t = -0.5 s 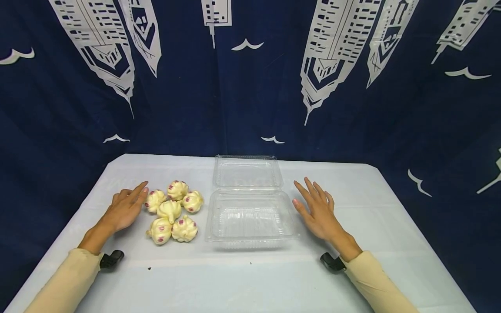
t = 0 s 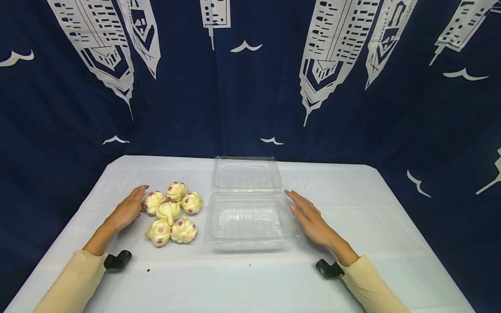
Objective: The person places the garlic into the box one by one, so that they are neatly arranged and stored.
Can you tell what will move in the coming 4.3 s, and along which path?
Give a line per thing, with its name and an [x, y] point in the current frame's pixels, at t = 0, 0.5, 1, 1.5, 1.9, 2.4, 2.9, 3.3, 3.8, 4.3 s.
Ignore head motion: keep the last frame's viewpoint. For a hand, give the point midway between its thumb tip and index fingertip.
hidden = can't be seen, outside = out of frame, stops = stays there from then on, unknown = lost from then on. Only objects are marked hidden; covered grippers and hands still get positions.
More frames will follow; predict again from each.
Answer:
garlic bulb: [154, 203] [154, 203] [154, 203] [158, 202] [155, 195] [160, 186] [179, 181] [192, 180] [214, 186] [237, 200]
left hand: [150, 187] [153, 188] [154, 193] [161, 192] [158, 186] [166, 177] [186, 174] [200, 175] [225, 183] [247, 197]
right hand: [294, 198] [291, 205] [290, 209] stops

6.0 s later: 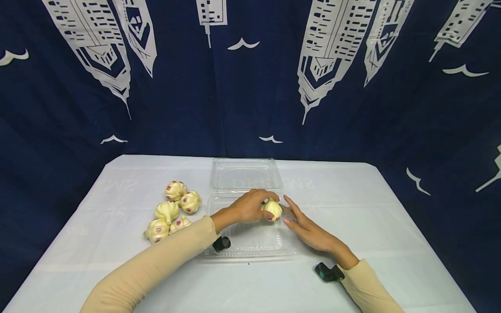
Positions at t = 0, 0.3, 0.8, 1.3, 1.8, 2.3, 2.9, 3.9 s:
left hand: [282, 208] [280, 209] [280, 208] [273, 202] [253, 196] [226, 195] [201, 197] [199, 202]

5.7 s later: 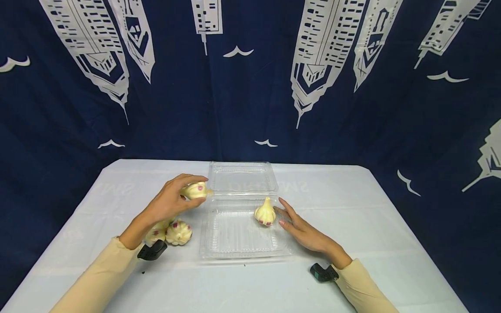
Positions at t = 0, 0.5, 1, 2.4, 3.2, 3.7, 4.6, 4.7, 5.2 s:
garlic bulb: [196, 190] [206, 193] [220, 198] [244, 210] stops
left hand: [211, 190] [224, 193] [233, 195] [255, 208] [251, 205] [252, 199] [239, 192] [235, 191] [210, 185]

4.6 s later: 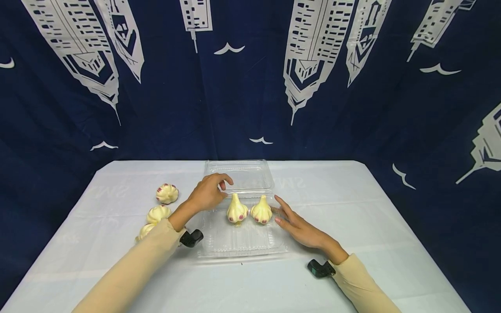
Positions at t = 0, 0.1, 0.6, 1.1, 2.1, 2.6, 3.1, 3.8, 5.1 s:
garlic bulb: [168, 193] [168, 193] [168, 193] [168, 193] [168, 193] [169, 195] [169, 192] [181, 189] [208, 202]
left hand: [234, 191] [231, 189] [205, 184] [179, 183] [171, 184] [176, 187] [177, 184] [191, 183] [220, 200]

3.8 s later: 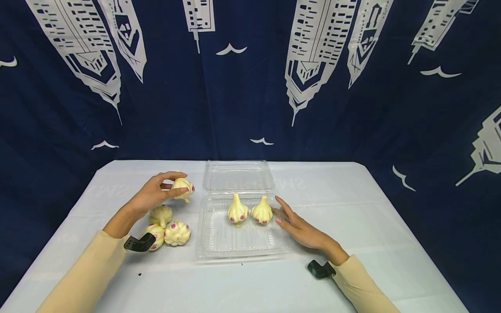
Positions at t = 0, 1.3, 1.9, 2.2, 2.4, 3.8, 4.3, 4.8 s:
garlic bulb: [182, 189] [209, 202] [217, 211] stops
left hand: [192, 183] [221, 200] [227, 210] [226, 210] [225, 209] [182, 203] [169, 209] [167, 214]

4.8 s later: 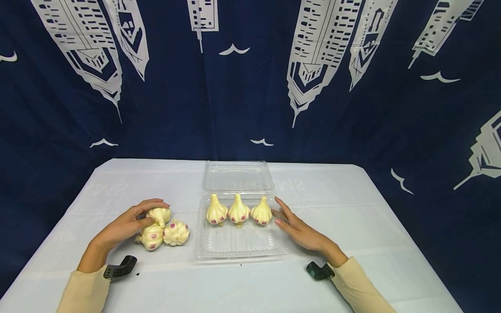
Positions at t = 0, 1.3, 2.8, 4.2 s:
garlic bulb: [159, 216] [155, 208] [204, 211] [258, 235]
left hand: [167, 213] [166, 202] [214, 207] [270, 231]

